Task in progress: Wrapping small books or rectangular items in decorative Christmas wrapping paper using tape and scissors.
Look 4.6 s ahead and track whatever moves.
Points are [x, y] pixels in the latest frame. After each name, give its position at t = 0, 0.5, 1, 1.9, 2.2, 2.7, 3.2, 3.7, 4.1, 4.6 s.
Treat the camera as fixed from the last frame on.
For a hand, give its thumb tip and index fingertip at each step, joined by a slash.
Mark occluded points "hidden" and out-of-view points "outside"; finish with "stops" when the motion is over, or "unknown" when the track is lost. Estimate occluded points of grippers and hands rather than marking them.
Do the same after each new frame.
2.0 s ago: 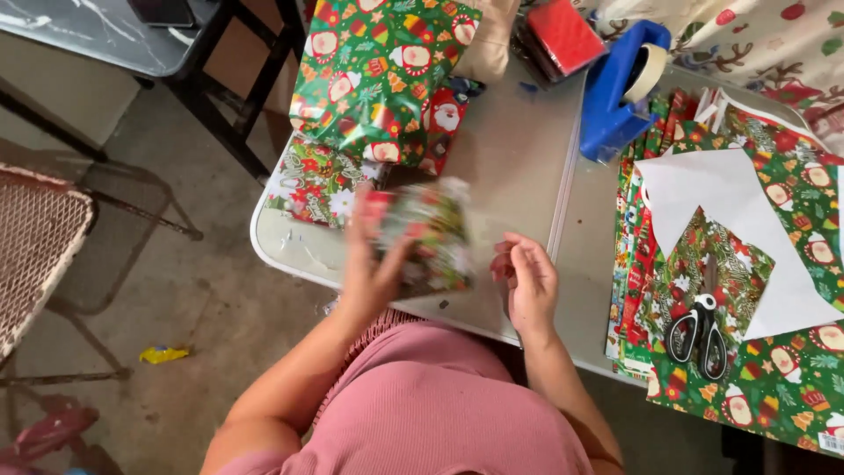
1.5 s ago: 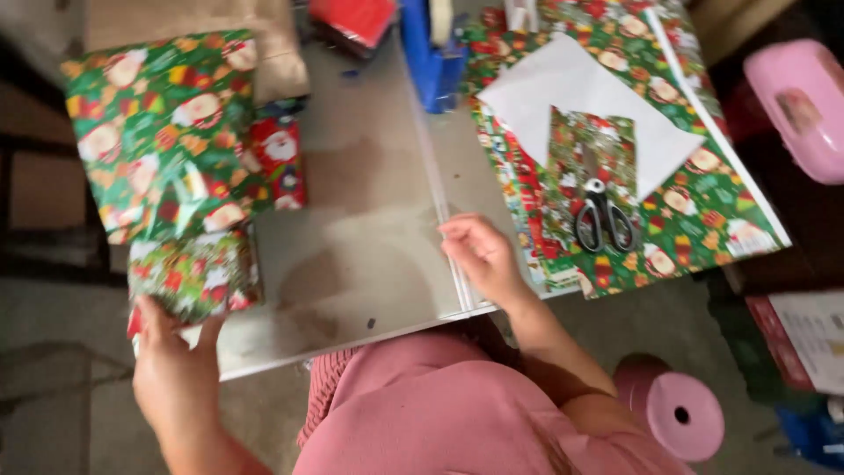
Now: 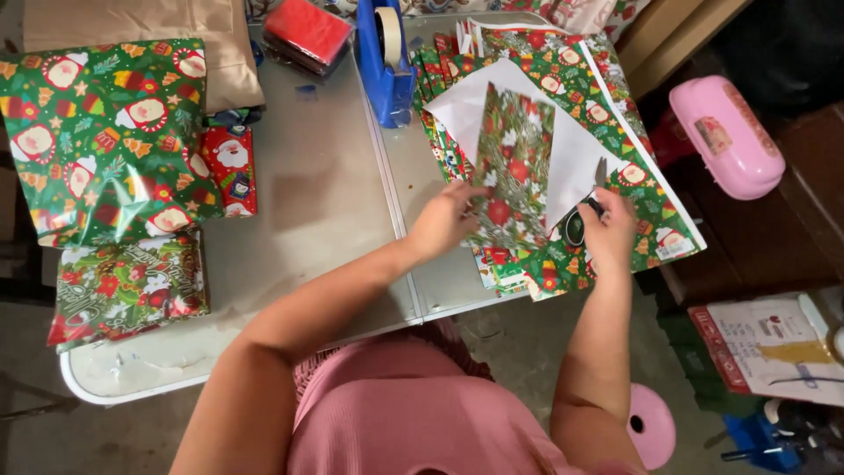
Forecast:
small piece of poinsettia wrapping paper: [514, 169] [399, 178] [347, 263] [354, 240] stops
left hand: [475, 223]/[487, 192] [354, 230]/[304, 161] [315, 301]/[329, 300] [330, 281]/[305, 248] [338, 280]/[319, 251] [364, 302]/[354, 272] [362, 305]/[350, 274] [363, 305]/[348, 274] [368, 311]/[354, 274] [379, 343]/[366, 283]
right hand: [582, 206]/[597, 191] [458, 191]/[466, 193] [416, 275]/[395, 273] [403, 257]/[421, 262] [378, 278]/[365, 257] [376, 286]/[359, 274] [374, 287]/[357, 273] [379, 285]/[356, 276] [372, 289]/[356, 276] [363, 327]/[362, 271]

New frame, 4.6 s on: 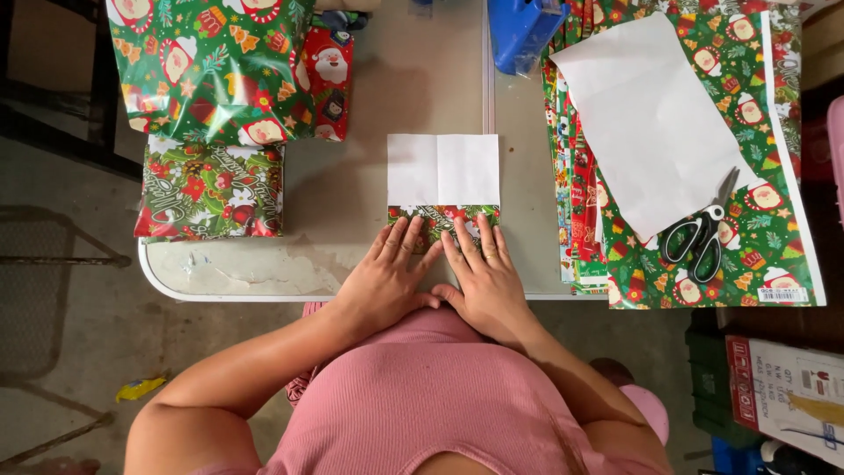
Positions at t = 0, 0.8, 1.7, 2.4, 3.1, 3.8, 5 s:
small piece of poinsettia wrapping paper: [443, 194] [456, 202] [455, 162] [425, 190] [443, 222] [445, 217] [446, 214]
left hand: [441, 312]/[441, 246] [434, 216]/[431, 174] [430, 158]/[423, 102] [411, 250]/[437, 198] [393, 271]/[404, 248] [404, 243]/[395, 229] [415, 229]/[415, 218]
right hand: [428, 291]/[442, 233] [480, 259]/[500, 250] [493, 239]/[492, 227] [443, 245]/[437, 234] [486, 254]/[474, 252] [481, 260]/[487, 258] [481, 255]/[471, 240]

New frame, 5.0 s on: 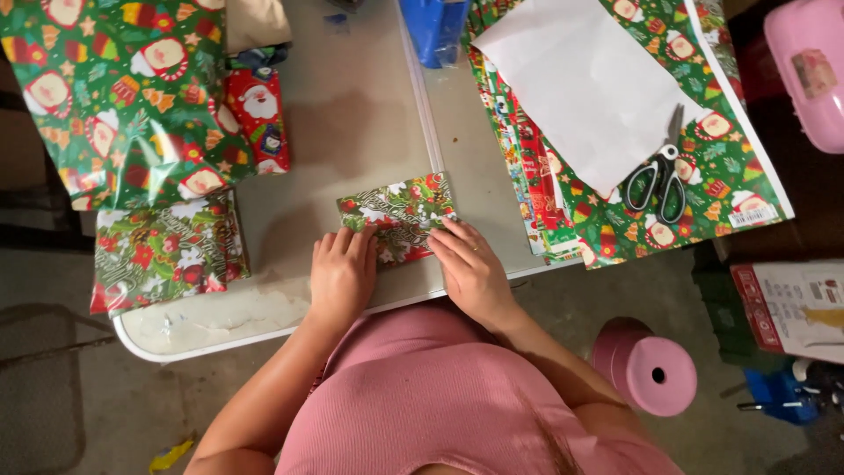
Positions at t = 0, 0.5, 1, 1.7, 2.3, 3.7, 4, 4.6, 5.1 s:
left hand: [374, 241]/[373, 231] [374, 237]/[371, 231] [372, 240]/[367, 223] [423, 287]/[411, 245] [425, 287]/[411, 245] [375, 239]/[381, 236] [413, 189]/[405, 171] [454, 19]/[439, 16] [385, 46]/[360, 86]
right hand: [439, 252]/[425, 239] [439, 253]/[422, 239] [433, 256]/[421, 242] [423, 256]/[415, 241] [424, 257]/[415, 242] outside [479, 13]/[481, 29] [468, 93]/[462, 107] [448, 123]/[452, 138]

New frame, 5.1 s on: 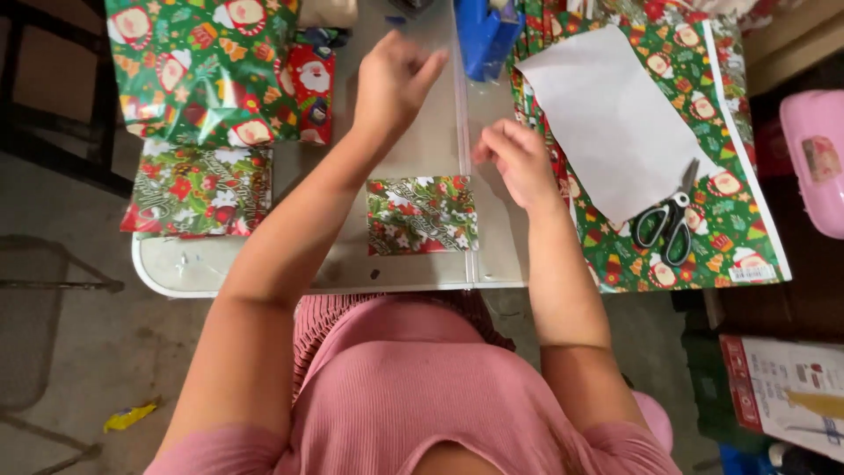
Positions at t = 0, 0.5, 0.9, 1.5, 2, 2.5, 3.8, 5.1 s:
left hand: [444, 55]/[414, 86] [378, 212]/[370, 227] [388, 226]/[375, 228] [404, 222]/[391, 226] [393, 221]/[375, 228] [394, 220]/[378, 228] [393, 224]/[378, 230] outside
right hand: [485, 134]/[486, 148] [443, 218]/[456, 231] [442, 221]/[452, 229] [437, 216]/[452, 221] [434, 217]/[457, 222] [434, 216]/[458, 221] [409, 218]/[429, 211] [382, 220]/[424, 205]

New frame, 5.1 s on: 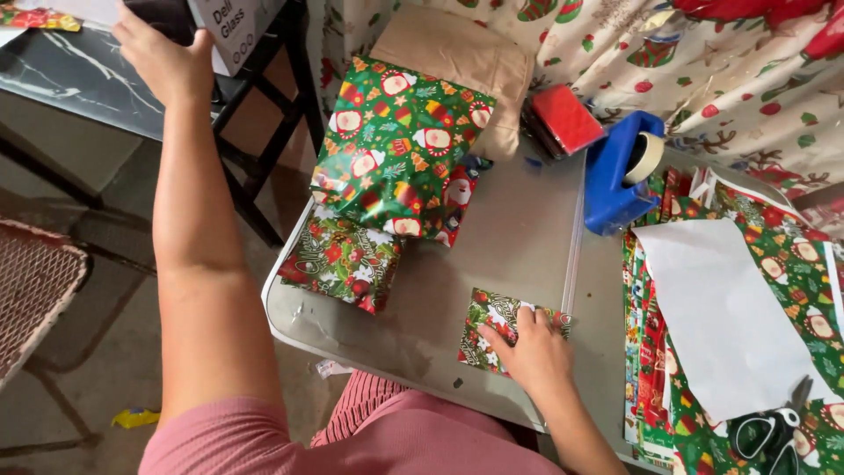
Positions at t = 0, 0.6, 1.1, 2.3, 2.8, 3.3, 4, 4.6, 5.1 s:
left hand: [201, 29]/outside [209, 35]/[127, 17] [211, 49]/[130, 29] [478, 412]/[474, 323] [494, 437]/[502, 342] [479, 429]/[502, 364] [509, 362]/[534, 288] [517, 368]/[534, 297] [501, 371]/[529, 299]
right hand: [483, 329]/[522, 326] [486, 330]/[523, 326] [483, 331]/[521, 330] [519, 349]/[543, 350] [502, 382]/[521, 344] [494, 403]/[522, 355] outside outside outside

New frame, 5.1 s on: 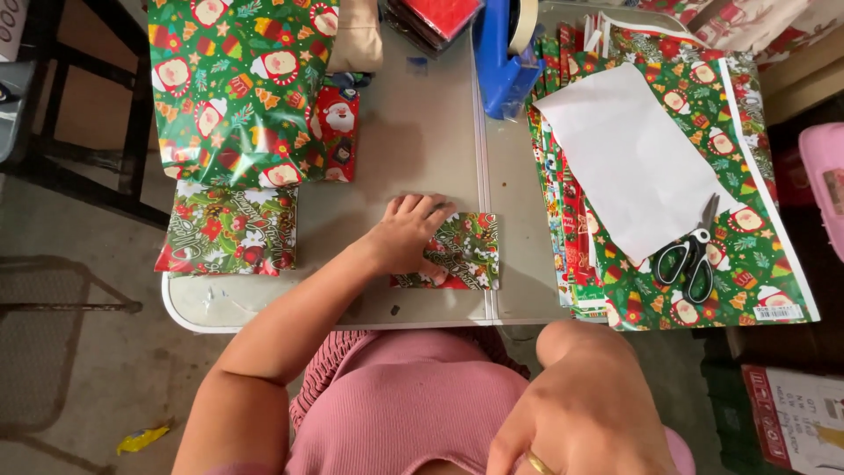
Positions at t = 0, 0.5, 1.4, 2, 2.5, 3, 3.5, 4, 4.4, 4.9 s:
small piece of poinsettia wrapping paper: [446, 251] [447, 248] [441, 233] [431, 180] [444, 234] [430, 247] [440, 257] [440, 236] [438, 221] [442, 221]
left hand: [441, 285]/[450, 207] [440, 285]/[450, 206] [431, 213]/[411, 215] [393, 171]/[378, 160] [441, 266]/[440, 201] [428, 236]/[402, 196] [428, 249]/[401, 219] [424, 210]/[419, 203] [419, 191]/[415, 190] [389, 186]/[382, 188]
right hand: outside/[659, 468] outside [466, 226]/[495, 223] [508, 156]/[503, 173] [496, 168]/[498, 187] [491, 177]/[496, 193] [490, 180]/[495, 192] [489, 179]/[492, 191] [477, 191]/[487, 193] [486, 199]/[494, 200]

